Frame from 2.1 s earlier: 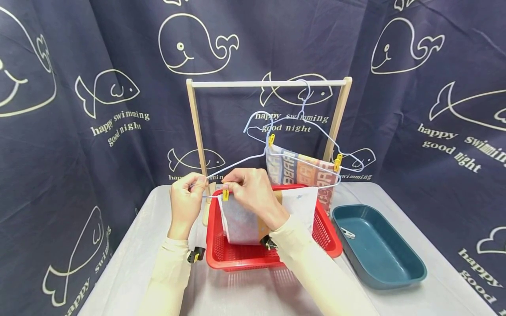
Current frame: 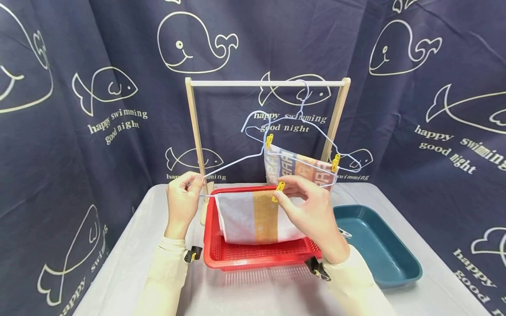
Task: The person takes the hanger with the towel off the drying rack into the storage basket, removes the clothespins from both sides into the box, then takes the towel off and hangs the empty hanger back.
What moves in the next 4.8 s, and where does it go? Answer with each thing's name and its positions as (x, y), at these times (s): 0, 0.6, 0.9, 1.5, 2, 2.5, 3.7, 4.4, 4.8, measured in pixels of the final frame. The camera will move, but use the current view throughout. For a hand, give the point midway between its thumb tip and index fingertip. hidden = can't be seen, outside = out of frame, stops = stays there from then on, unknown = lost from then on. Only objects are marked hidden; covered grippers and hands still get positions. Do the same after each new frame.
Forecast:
yellow clothespin: (278, 191) (326, 179) (351, 176) (366, 180) (363, 191) (364, 208) (358, 230) stops
right hand: (281, 188) (330, 178) (353, 175) (367, 177) (365, 191) (365, 209) (367, 218) (366, 213) (354, 201)

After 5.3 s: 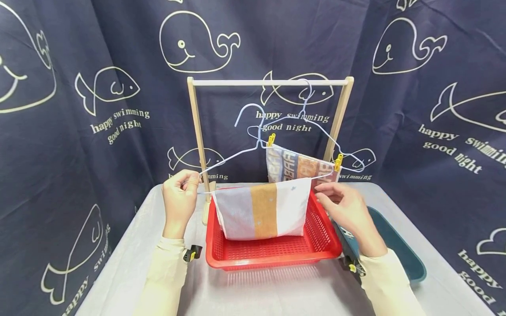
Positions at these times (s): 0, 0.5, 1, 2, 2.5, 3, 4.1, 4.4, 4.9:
right hand: (324, 192) (314, 189) (302, 193) (302, 199) (303, 205) (305, 212) (304, 218) (299, 208) (295, 202)

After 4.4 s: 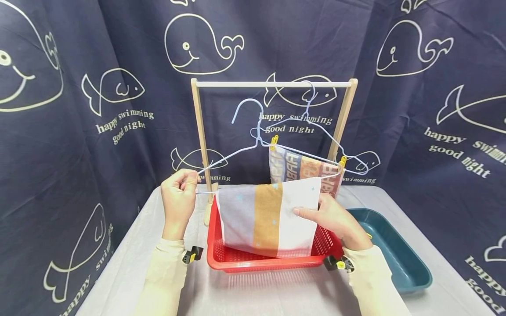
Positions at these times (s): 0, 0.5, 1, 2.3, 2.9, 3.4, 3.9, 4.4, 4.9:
right hand: (301, 210) (297, 204) (296, 208) (305, 229) (305, 228) (297, 213) (299, 207) (300, 201) (299, 199)

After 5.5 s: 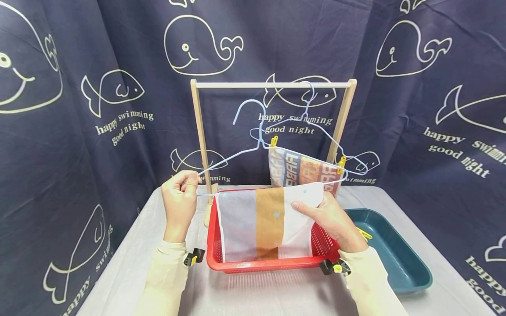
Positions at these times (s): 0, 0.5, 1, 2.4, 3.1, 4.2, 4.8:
gray, orange and white striped towel: (269, 223) (268, 223) (269, 222) (271, 222) (271, 223) (271, 221) (277, 232)
right hand: (297, 203) (299, 207) (298, 211) (300, 200) (300, 200) (299, 210) (301, 221)

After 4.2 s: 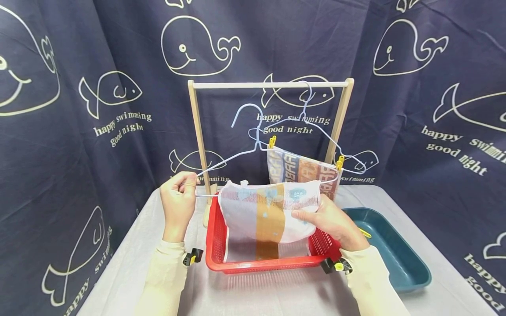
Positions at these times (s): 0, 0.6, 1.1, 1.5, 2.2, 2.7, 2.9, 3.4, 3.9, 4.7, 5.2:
gray, orange and white striped towel: (270, 221) (276, 232) (276, 240) stops
light blue wire hanger: (259, 157) (254, 153) (258, 154) (260, 155) (262, 158) (266, 160) (267, 162) (269, 165) (271, 168) (271, 167) (281, 161)
left hand: (199, 177) (197, 176) (200, 177) (202, 177) (204, 178) (205, 180) (208, 180) (211, 181) (214, 183) (216, 180) (210, 173)
right hand: (297, 210) (299, 220) (302, 221) (300, 221) (320, 199) (342, 177) (344, 174) (337, 175) (333, 181) (336, 180) (343, 178)

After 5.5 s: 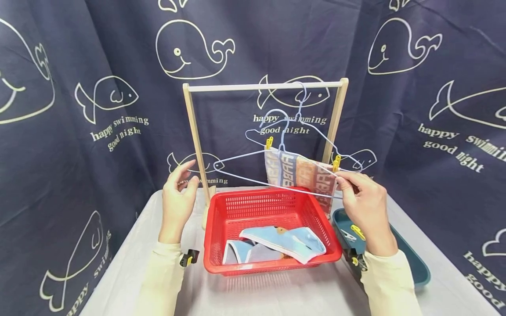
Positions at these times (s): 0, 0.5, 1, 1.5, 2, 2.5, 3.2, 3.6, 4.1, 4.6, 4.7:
light blue wire hanger: (281, 159) (282, 158) (280, 159) (280, 159) (279, 159) (279, 157) (271, 133) (258, 114) (238, 111) (231, 116) (231, 117)
left hand: (198, 170) (194, 156) (200, 156) (205, 161) (207, 164) stops
right hand: (343, 176) (343, 177) (342, 179) (340, 180) (340, 179) (337, 179) (329, 149) (315, 129) (292, 122) (280, 127) (279, 128)

